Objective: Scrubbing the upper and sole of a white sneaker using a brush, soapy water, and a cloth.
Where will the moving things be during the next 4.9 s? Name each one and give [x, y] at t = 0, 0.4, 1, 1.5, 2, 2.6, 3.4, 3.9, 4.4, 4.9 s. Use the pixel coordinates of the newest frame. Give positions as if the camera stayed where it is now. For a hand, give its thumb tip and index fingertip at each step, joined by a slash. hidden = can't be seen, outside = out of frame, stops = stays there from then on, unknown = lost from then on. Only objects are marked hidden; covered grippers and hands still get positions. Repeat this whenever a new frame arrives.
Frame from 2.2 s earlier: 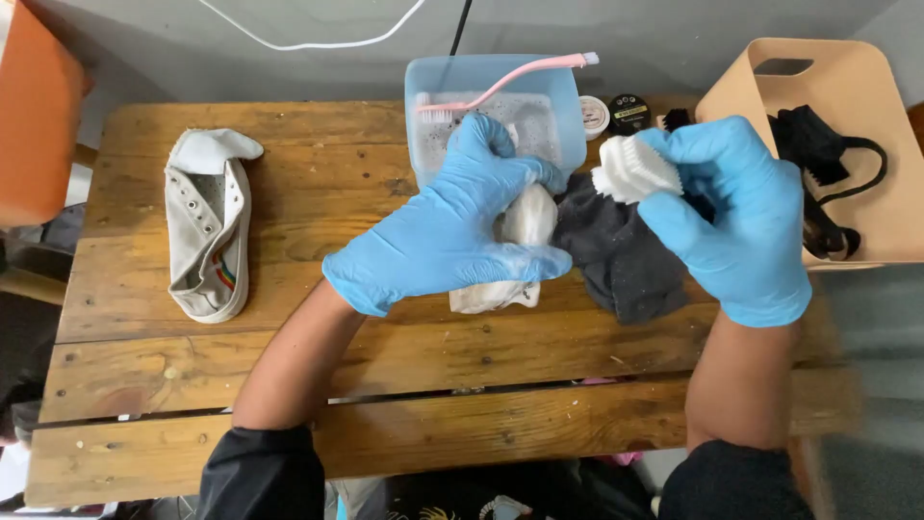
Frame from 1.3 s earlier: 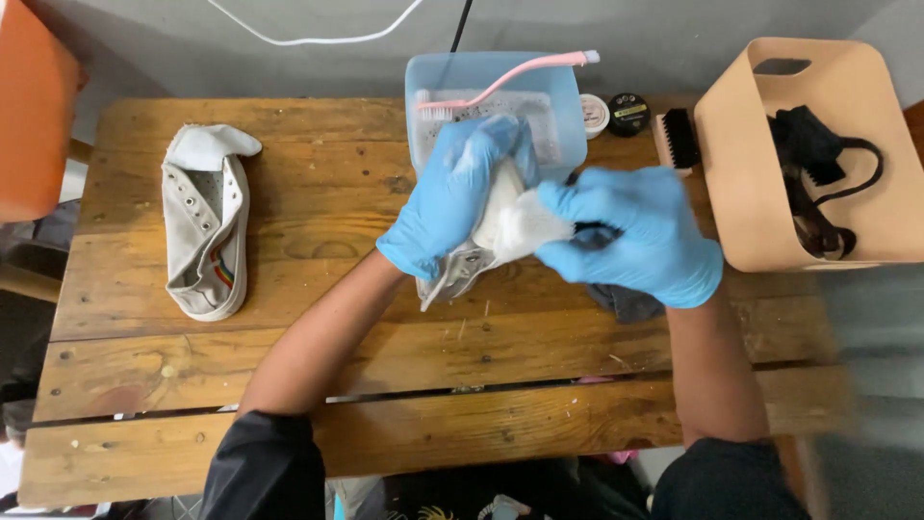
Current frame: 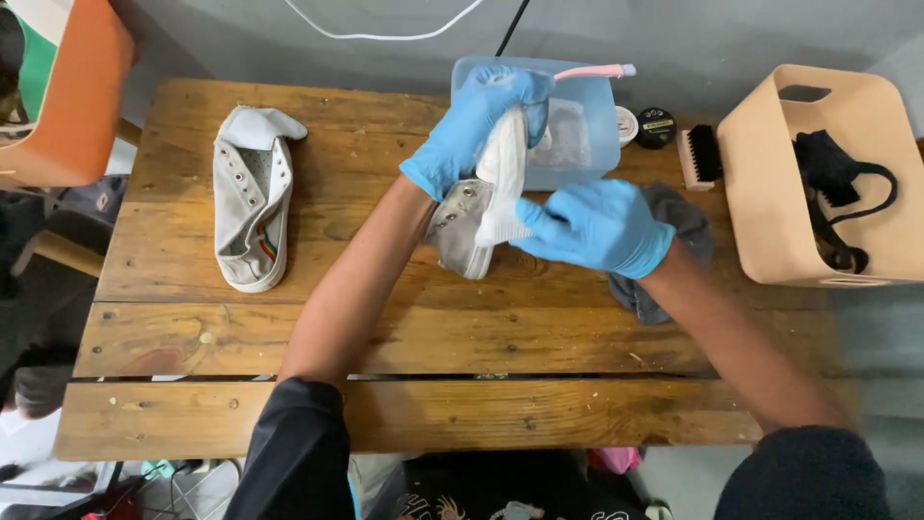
white canvas sneaker with rainbow stripe: [484, 196] [479, 199] [476, 188] [494, 199] [510, 210] [553, 179] [551, 196] [546, 199] [546, 206] [532, 198]
white scrub brush with black handle: [514, 221] [522, 198] [514, 215] [577, 123] [534, 126] [606, 109] [622, 162] [629, 157] [633, 156] [604, 191]
left hand: [551, 81]/[533, 131] [542, 88]/[524, 130] [526, 85]/[518, 122] [543, 88]/[504, 120] [578, 179]/[526, 148] [602, 136]/[606, 106] [626, 46]/[613, 122] [621, 59]/[657, 65] [631, 73]/[656, 60] [616, 67]/[647, 62]
right hand: [511, 232]/[515, 203] [509, 214]/[536, 178] [503, 225]/[523, 197] [584, 131]/[582, 117] [537, 126]/[543, 140] [600, 117]/[609, 94] [606, 179]/[619, 145] [621, 175]/[641, 140] [622, 168]/[643, 134] [599, 213]/[605, 170]

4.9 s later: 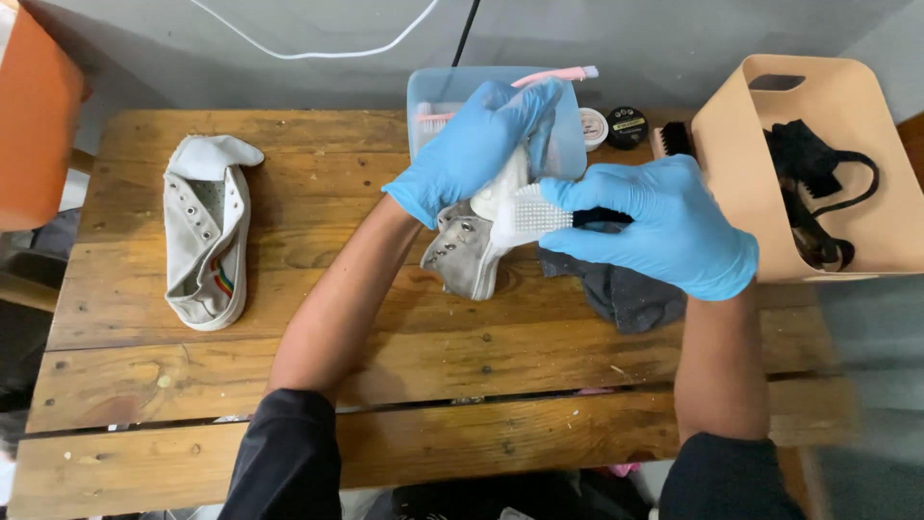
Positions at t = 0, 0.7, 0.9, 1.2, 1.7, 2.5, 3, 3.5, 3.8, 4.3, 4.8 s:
white canvas sneaker with rainbow stripe: [481, 225] [475, 222] [476, 217] [477, 211] [484, 240] [481, 223] [469, 219] [465, 204] [502, 212] [512, 227] [505, 227]
white scrub brush with black handle: [553, 215] [546, 214] [535, 236] [527, 234] [557, 236] [544, 202] [524, 202] [521, 207] [607, 127] [692, 95] [672, 113]
left hand: [553, 85]/[590, 77] [544, 69]/[503, 147] [541, 65]/[516, 149] [540, 63]/[576, 136] [565, 91]/[596, 76] [537, 66]/[523, 136] [545, 65]/[522, 125] [533, 60]/[497, 100] [590, 69]/[563, 140] [588, 200]/[579, 180] [589, 129]/[599, 78]
right hand: [550, 238]/[551, 194] [545, 237]/[544, 193] [543, 261]/[535, 232] [531, 258]/[522, 206] [552, 259]/[553, 200] [535, 212]/[540, 169] [515, 209]/[518, 175] [518, 217]/[516, 177] [613, 145]/[609, 96] [721, 115]/[692, 74] [696, 128]/[678, 88]

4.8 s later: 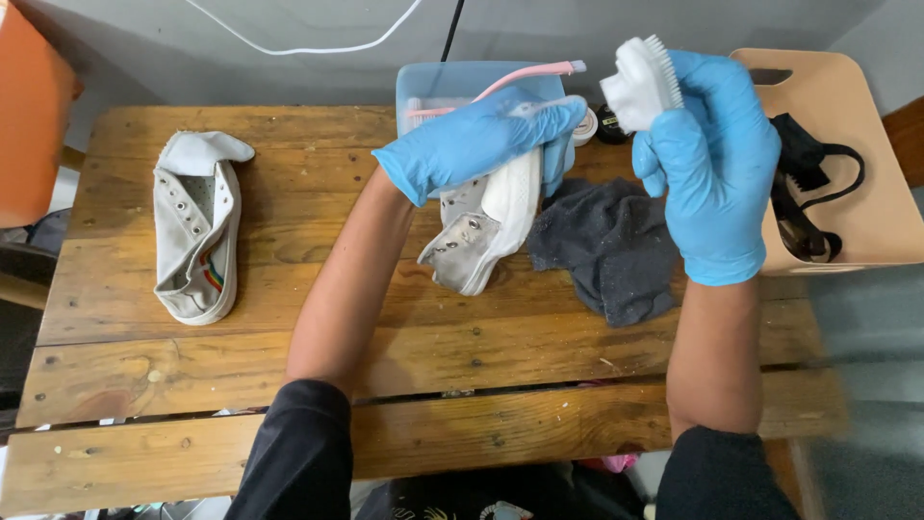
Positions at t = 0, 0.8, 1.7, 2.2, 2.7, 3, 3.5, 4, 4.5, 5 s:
white canvas sneaker with rainbow stripe: [489, 215] [490, 211] [501, 221] [492, 234] [465, 246] [470, 229] [483, 218] [481, 203] stops
white scrub brush with black handle: [648, 95] [569, 151] [579, 113] [553, 201] [510, 229] [490, 236] [542, 169] [530, 224] [517, 202] [522, 210]
left hand: [569, 114]/[579, 64] [559, 46]/[594, 65] [547, 69]/[565, 90] [507, 91]/[524, 115] [531, 118]/[529, 115] [530, 132]/[548, 129] [542, 126]/[551, 129] [539, 48]/[510, 70] [484, 63]/[493, 82] [495, 63]/[494, 94]
right hand: [670, 109]/[654, 71] [567, 162]/[579, 150] [602, 122]/[595, 103] [545, 208]/[583, 149] [513, 228]/[509, 180] [525, 228]/[517, 242] [534, 182]/[545, 159] [525, 242]/[550, 201] [512, 227]/[533, 188] [512, 234]/[532, 195]

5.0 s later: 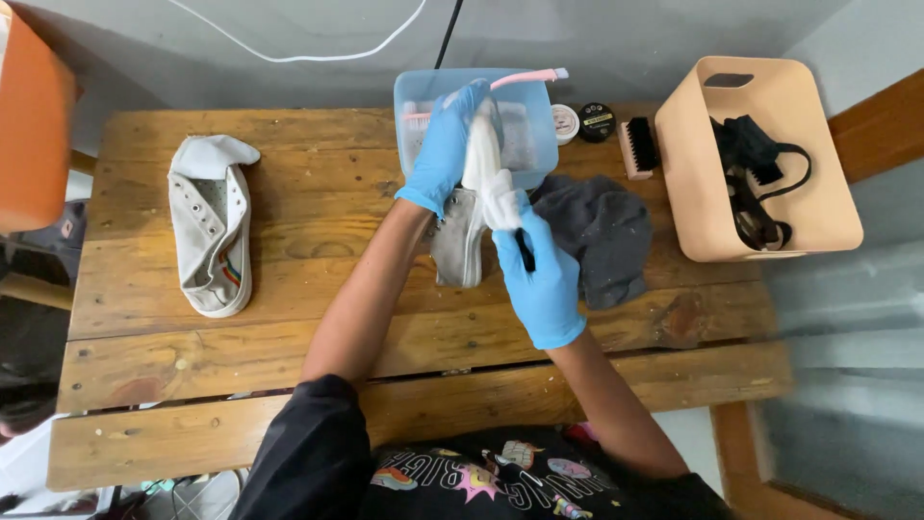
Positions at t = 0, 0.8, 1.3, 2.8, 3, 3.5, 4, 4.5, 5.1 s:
white canvas sneaker with rainbow stripe: [469, 202] [464, 204] [466, 202] [463, 211] [468, 210] [472, 212] [475, 222] [465, 218] [472, 240]
white scrub brush with black handle: [508, 214] [502, 192] [501, 218] [490, 220] [492, 223] [494, 239] [523, 206] [479, 282] [646, 103]
left hand: [482, 81]/[482, 109] [473, 86]/[467, 104] [480, 81]/[475, 102] [493, 105]/[482, 120] [500, 104]/[523, 111] [515, 110]/[520, 125] [515, 130]/[532, 129] [484, 104]/[499, 122] [524, 197]/[496, 175]
right hand: [500, 234]/[516, 202] [494, 215]/[515, 181] [495, 236]/[517, 207] [490, 224]/[501, 198] [503, 217]/[510, 199] [519, 225]/[494, 236] [523, 216]/[527, 198] [482, 289]/[483, 264] [636, 129]/[625, 144]

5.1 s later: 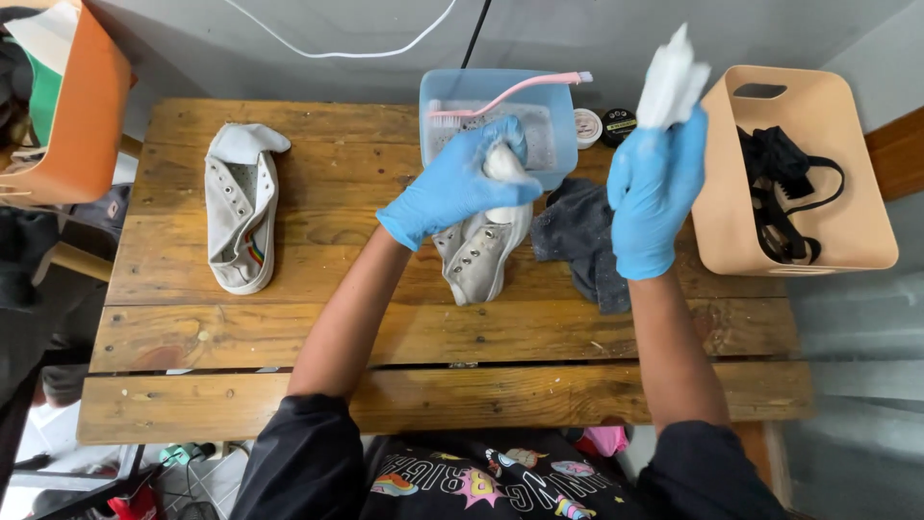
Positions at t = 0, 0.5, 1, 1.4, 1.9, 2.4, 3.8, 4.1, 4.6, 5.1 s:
white canvas sneaker with rainbow stripe: [487, 228] [502, 228] [514, 225] [516, 218] [514, 230] [497, 228] [496, 220] [505, 237] [511, 226] [545, 218]
white scrub brush with black handle: [666, 98] [744, 88] [765, 70] [753, 75] [731, 77] [536, 162] [597, 136] [566, 161] [618, 128] [615, 140]
left hand: [540, 189]/[514, 166] [525, 136]/[537, 183] [544, 210]/[544, 177] [515, 163]/[545, 170] [531, 210]/[552, 152] [513, 156]/[522, 147] [500, 151]/[531, 158] [530, 171]/[549, 163] [537, 212]/[550, 147] [569, 241]/[559, 163]
right hand: [654, 123]/[643, 140] [758, 84]/[713, 36] [754, 93]/[765, 35] [727, 96]/[726, 70] [700, 110]/[727, 95] [540, 166]/[546, 157] [587, 139]/[604, 120] [513, 190]/[563, 136] [605, 135]/[616, 114] [612, 144]/[612, 106]

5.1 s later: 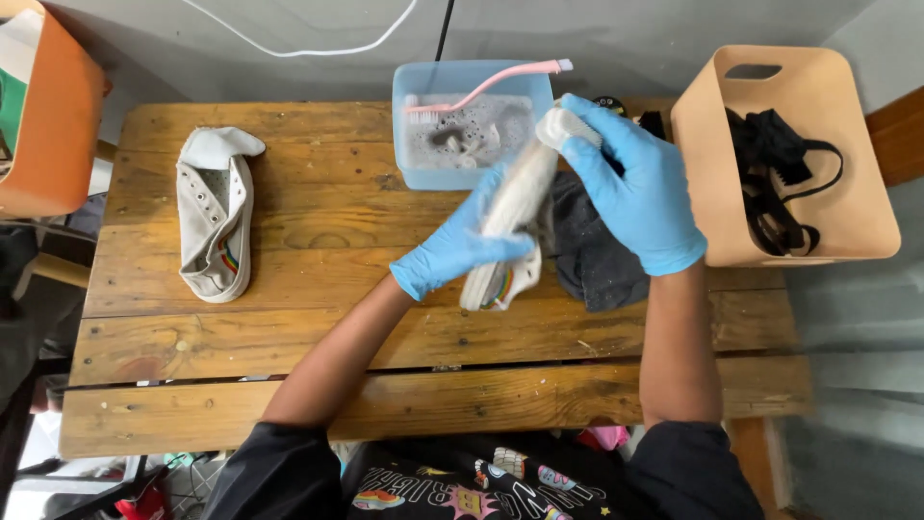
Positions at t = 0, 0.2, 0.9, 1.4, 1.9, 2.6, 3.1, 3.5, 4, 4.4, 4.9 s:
white canvas sneaker with rainbow stripe: [513, 221] [472, 214] [428, 250] [442, 266] [447, 275] [440, 282] [442, 282] [447, 278] [439, 279] [446, 288] [449, 275]
white scrub brush with black handle: [577, 139] [535, 159] [469, 124] [497, 102] [505, 175] [478, 229] [487, 221] [509, 198] [487, 215] [499, 210] [527, 178]
left hand: [535, 245]/[527, 162] [511, 227]/[493, 149] [423, 218]/[431, 180] [452, 224]/[462, 202] [471, 244]/[470, 199] [473, 245]/[470, 202] [471, 241]/[474, 200] [472, 246]/[472, 205] [467, 242]/[467, 202] [478, 253]/[481, 207] [469, 280]/[478, 192]
right hand: [574, 143]/[574, 102] [529, 171]/[535, 128] [465, 126]/[476, 113] [498, 114]/[506, 76] [506, 181]/[513, 167] [476, 233]/[484, 211] [479, 230]/[486, 206] [504, 207]/[515, 185] [479, 222]/[487, 198] [495, 217]/[505, 190] [527, 186]/[535, 159]

